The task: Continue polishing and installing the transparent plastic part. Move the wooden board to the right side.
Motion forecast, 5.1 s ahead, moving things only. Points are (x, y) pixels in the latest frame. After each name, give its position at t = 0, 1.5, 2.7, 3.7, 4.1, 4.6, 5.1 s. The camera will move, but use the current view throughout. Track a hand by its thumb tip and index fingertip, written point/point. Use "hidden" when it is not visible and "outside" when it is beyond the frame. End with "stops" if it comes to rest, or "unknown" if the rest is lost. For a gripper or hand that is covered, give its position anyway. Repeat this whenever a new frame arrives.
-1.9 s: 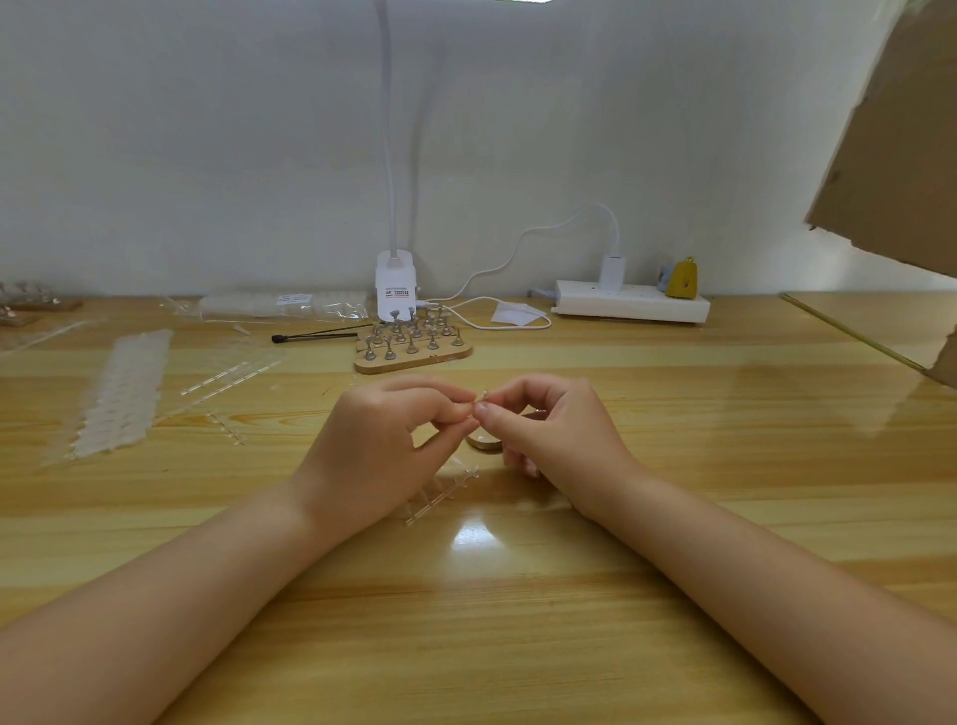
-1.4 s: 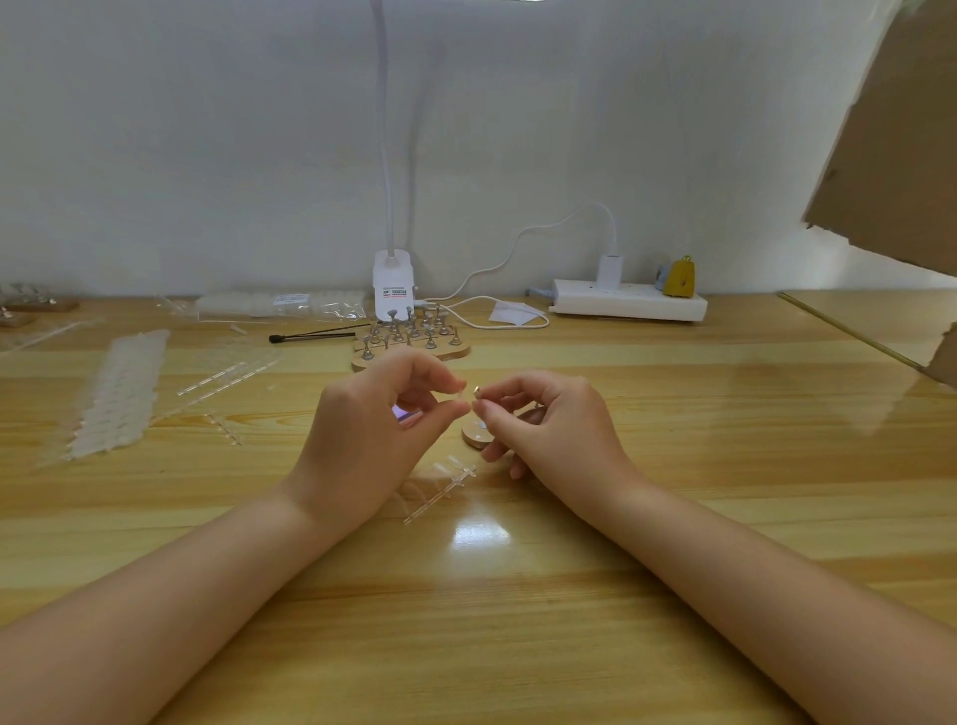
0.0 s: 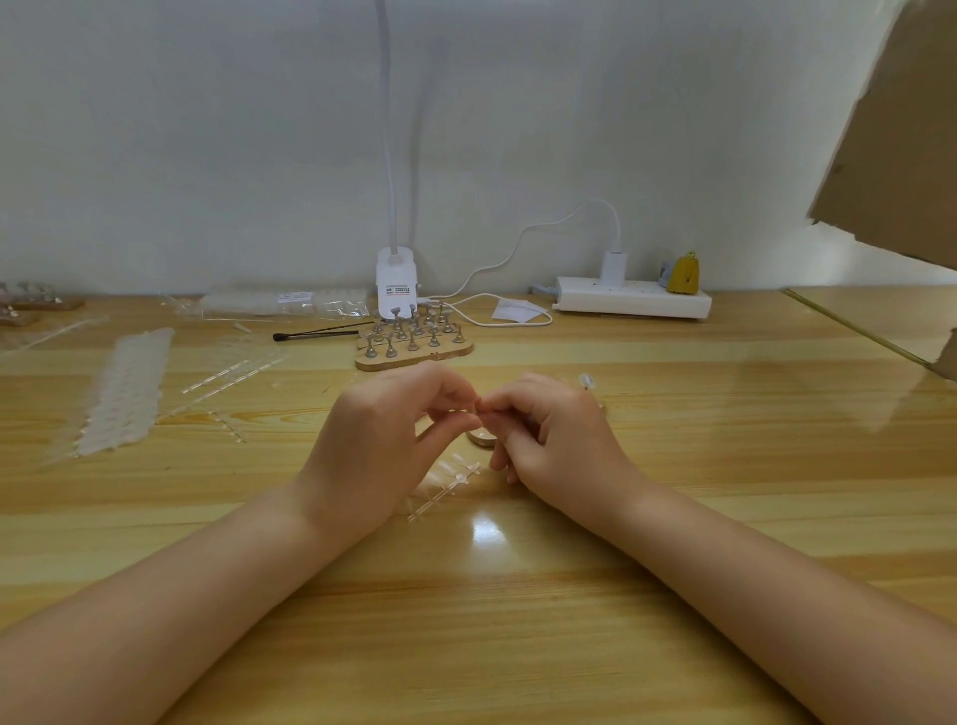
wooden board with metal pegs: (487, 438) (537, 419) (870, 355) (915, 337) (915, 328) (930, 334) (930, 334)
left hand: (476, 421)/(467, 396) (505, 404)/(497, 351) (611, 370)/(597, 372) (604, 370)/(600, 376) (603, 370)/(600, 376) (599, 370)/(595, 377) (513, 370)/(491, 387)
right hand: (490, 417)/(471, 418) (576, 424)/(574, 399) (852, 360)/(911, 396) (861, 350)/(909, 391) (861, 349)/(852, 367) (824, 359)/(854, 349) (596, 379)/(596, 382)

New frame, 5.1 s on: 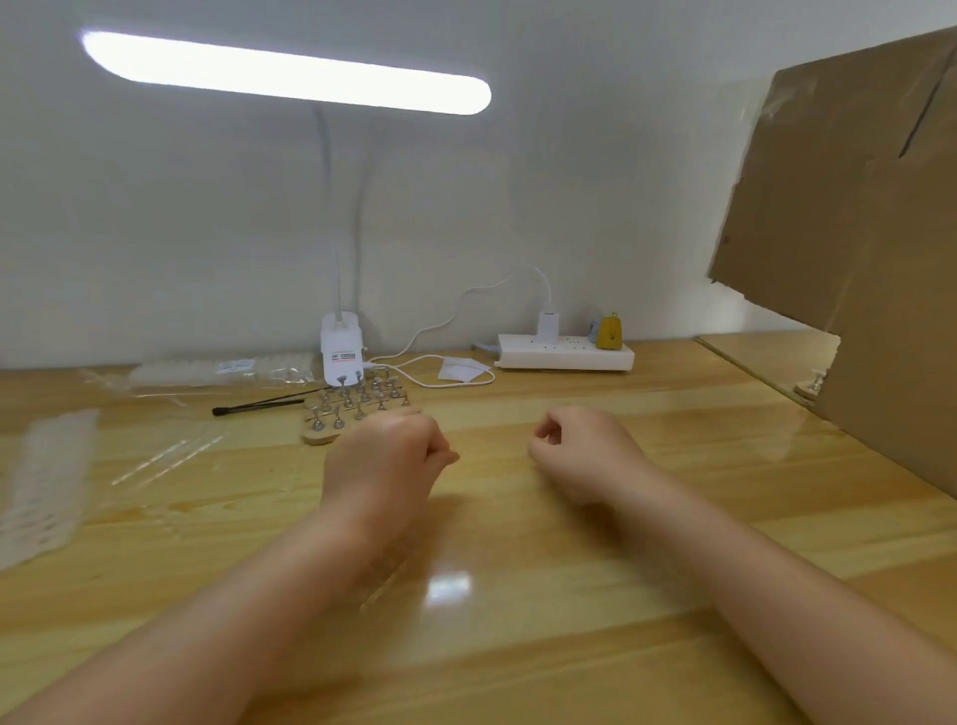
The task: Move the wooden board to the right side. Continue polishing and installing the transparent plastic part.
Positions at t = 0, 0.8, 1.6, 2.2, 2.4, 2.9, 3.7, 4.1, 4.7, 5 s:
wooden board with metal pegs: (353, 423) (362, 431) (429, 476) (436, 476) (437, 477) (447, 474) (437, 486) stops
clear plastic strip of nail tips: (386, 576) (386, 576) (386, 576) (386, 576) (386, 576) (386, 576) (386, 576) (386, 576) (386, 576) (348, 528)
left hand: (456, 440)/(436, 458) (388, 476)/(379, 460) (390, 510)/(389, 501) (392, 500)/(381, 433) (393, 507)/(386, 439) (395, 514)/(397, 453) (432, 518)/(419, 467) (409, 491)/(404, 494) (283, 434)/(289, 415) (388, 496)/(343, 488)
right hand: (534, 440)/(535, 441) (389, 442)/(411, 413) (462, 482)/(481, 456) (498, 475)/(485, 438) (470, 483)/(494, 437) (518, 459)/(509, 440) (450, 467)/(471, 427) (441, 477)/(443, 455) (473, 468)/(507, 408) (470, 471)/(500, 407)

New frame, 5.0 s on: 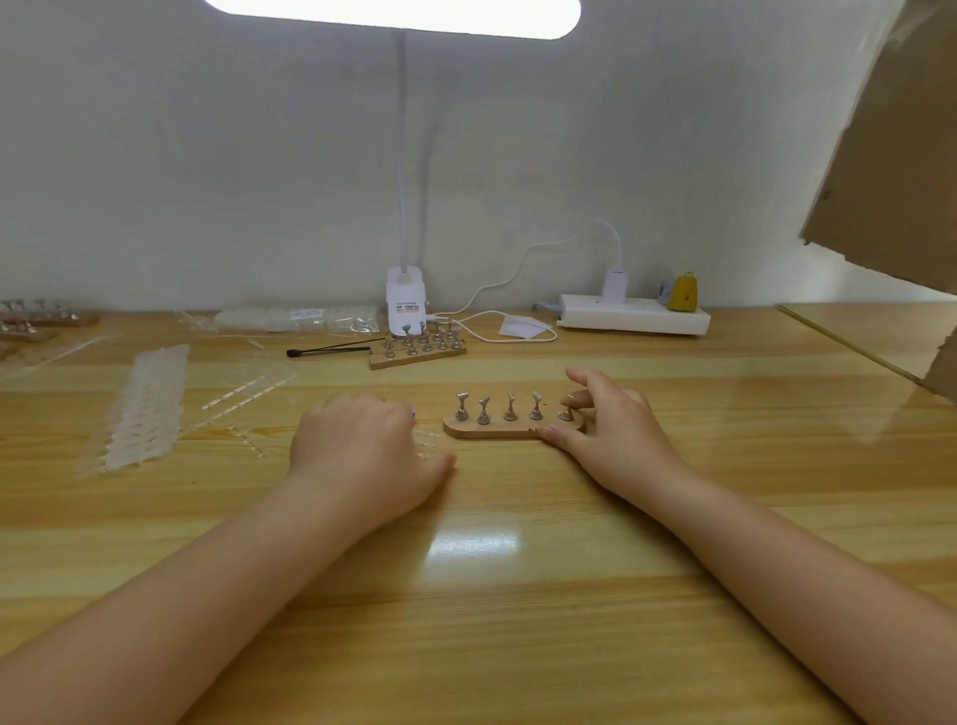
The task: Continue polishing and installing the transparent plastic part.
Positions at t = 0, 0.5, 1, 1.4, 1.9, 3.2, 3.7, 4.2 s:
wooden board with metal pegs: (511, 426) (495, 443) stops
purple and pink nail buffer: (410, 414) (410, 414) hidden hidden hidden (405, 417) (472, 389) (479, 394)
clear plastic strip of nail tips: (428, 444) (457, 427) (493, 406) (488, 409) (518, 402) (482, 501) stops
clear plastic nail tip: hidden hidden hidden hidden (438, 385) (500, 408) stops
left hand: (455, 434)/(411, 426) (417, 368)/(426, 368) (469, 426)/(460, 370) (473, 437)/(457, 410) (441, 389)/(424, 392) (415, 387)/(393, 380) (472, 399)/(473, 372) (460, 401)/(482, 353)
right hand: (535, 419)/(567, 360) (524, 426)/(549, 356) (520, 405)/(507, 408) (514, 409)/(505, 421) (532, 404)/(528, 419) (493, 412)/(507, 429) (514, 404)/(499, 416) (513, 402)/(503, 417)

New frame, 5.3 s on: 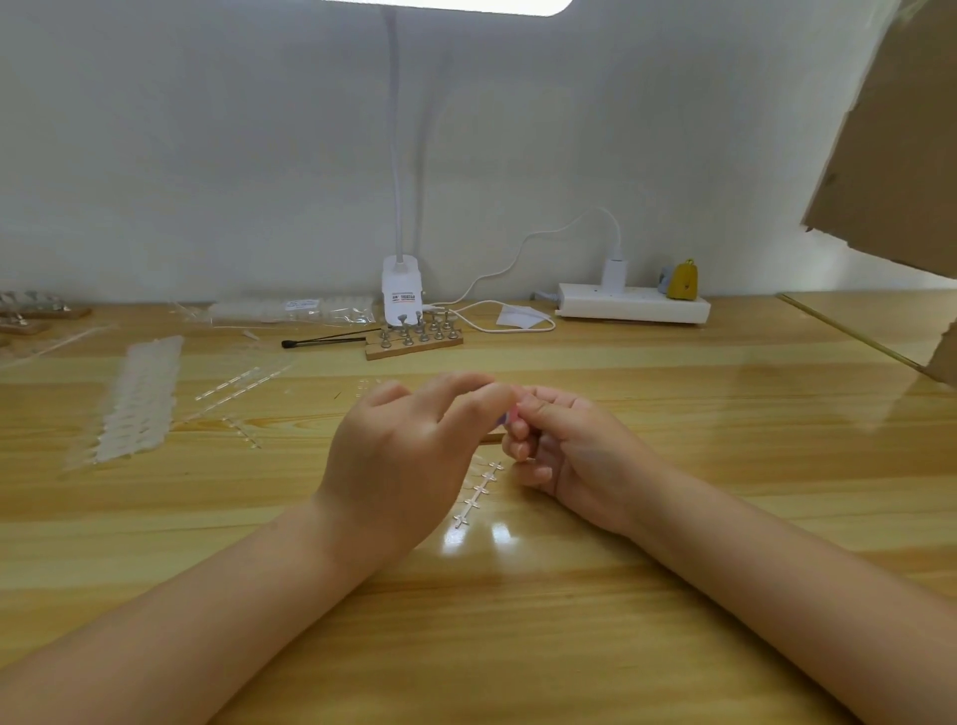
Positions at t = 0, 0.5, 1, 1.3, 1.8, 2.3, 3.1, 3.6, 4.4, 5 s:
purple and pink nail buffer: (505, 414) (486, 395) (492, 406) (503, 411) (481, 394) (485, 405) (501, 405) (493, 410) (490, 394) (466, 393)
left hand: (479, 409)/(509, 385) (473, 396)/(492, 369) (468, 416)/(493, 388) (480, 412)/(503, 390) (476, 399)/(489, 369) (470, 416)/(502, 385) (485, 403)/(501, 378) (466, 414)/(507, 393) (481, 402)/(491, 367) (457, 402)/(473, 368)

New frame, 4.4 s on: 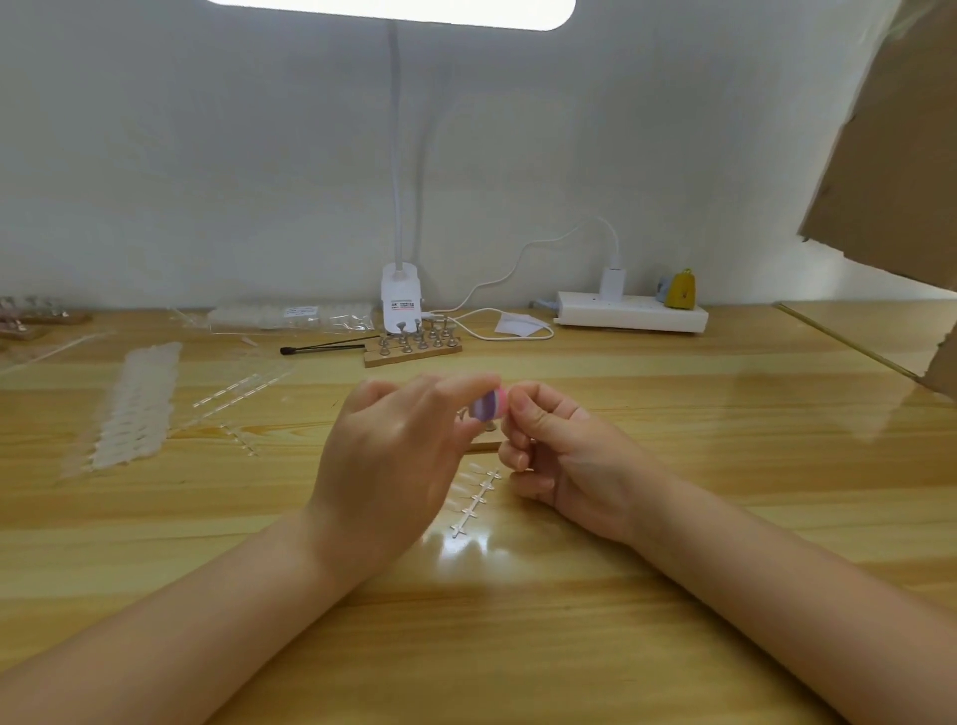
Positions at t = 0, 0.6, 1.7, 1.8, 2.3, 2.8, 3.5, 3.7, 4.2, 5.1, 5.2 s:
purple and pink nail buffer: (487, 404) (464, 402) (481, 413) (468, 408) (490, 413) (481, 414) (506, 421) (429, 379) (411, 419) stops
clear plastic nail tip: hidden (493, 409) (496, 408) (497, 408) (499, 408) (501, 409) (501, 406) (501, 405) (495, 418) (425, 403) (432, 403)
left hand: (479, 412)/(489, 377) (455, 411)/(471, 377) (469, 416)/(491, 381) (458, 415)/(477, 377) (467, 415)/(496, 378) (481, 406)/(487, 384) (486, 409)/(504, 389) (419, 389)/(428, 364) (468, 408)/(467, 372) (431, 396)/(417, 389) (438, 404)/(424, 393)
right hand: (507, 398)/(500, 411) (496, 418)/(504, 410) (497, 409)/(489, 423) (501, 404)/(497, 421) (495, 408)/(491, 424) (506, 407)/(501, 423) (507, 408)/(503, 417) (510, 398)/(501, 416) (501, 402)/(496, 429) (506, 412)/(512, 437) (499, 421)/(505, 448)

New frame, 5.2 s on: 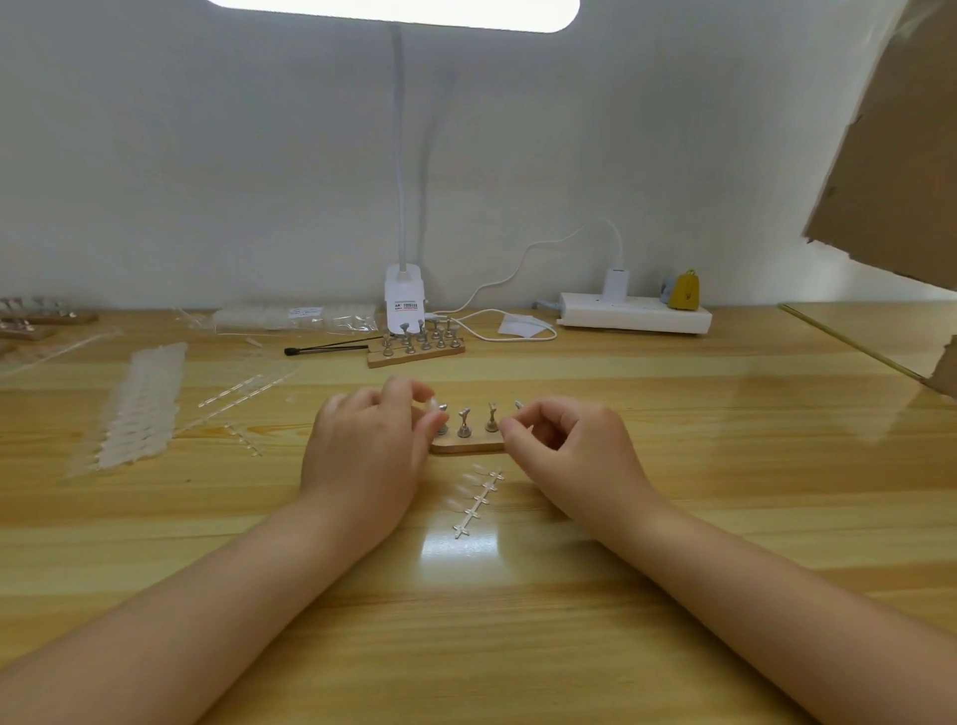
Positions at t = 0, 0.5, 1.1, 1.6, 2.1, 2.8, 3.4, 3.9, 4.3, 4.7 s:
wooden board with metal pegs: (490, 439) (490, 439) (510, 446) (522, 443) (524, 439) (524, 439) hidden hidden hidden (529, 435)
small metal peg stand: (443, 419) (443, 419) (443, 419) (495, 433) (490, 430) (482, 424) (480, 424) (480, 425) (480, 426) (454, 410)
clear plastic nail tip: (435, 404) (428, 405) (467, 423) (477, 428) (466, 414) (478, 418) (477, 418) (479, 420) (480, 421) (453, 404)
left hand: (442, 405)/(427, 394) (430, 401)/(421, 387) (466, 432)/(459, 416) (479, 432)/(467, 427) (483, 424)/(461, 407) (491, 428)/(484, 407) (494, 433)/(485, 413) (497, 448)/(481, 425) (488, 433)/(471, 417) (467, 414)/(456, 395)
right hand: (502, 422)/(508, 449) (497, 430)/(496, 441) (504, 425)/(502, 432) (483, 432)/(489, 442) (491, 433)/(484, 433) (491, 433)/(476, 429) (483, 439)/(477, 438) (476, 433)/(470, 442) (491, 406)/(477, 431) (537, 422)/(555, 346)

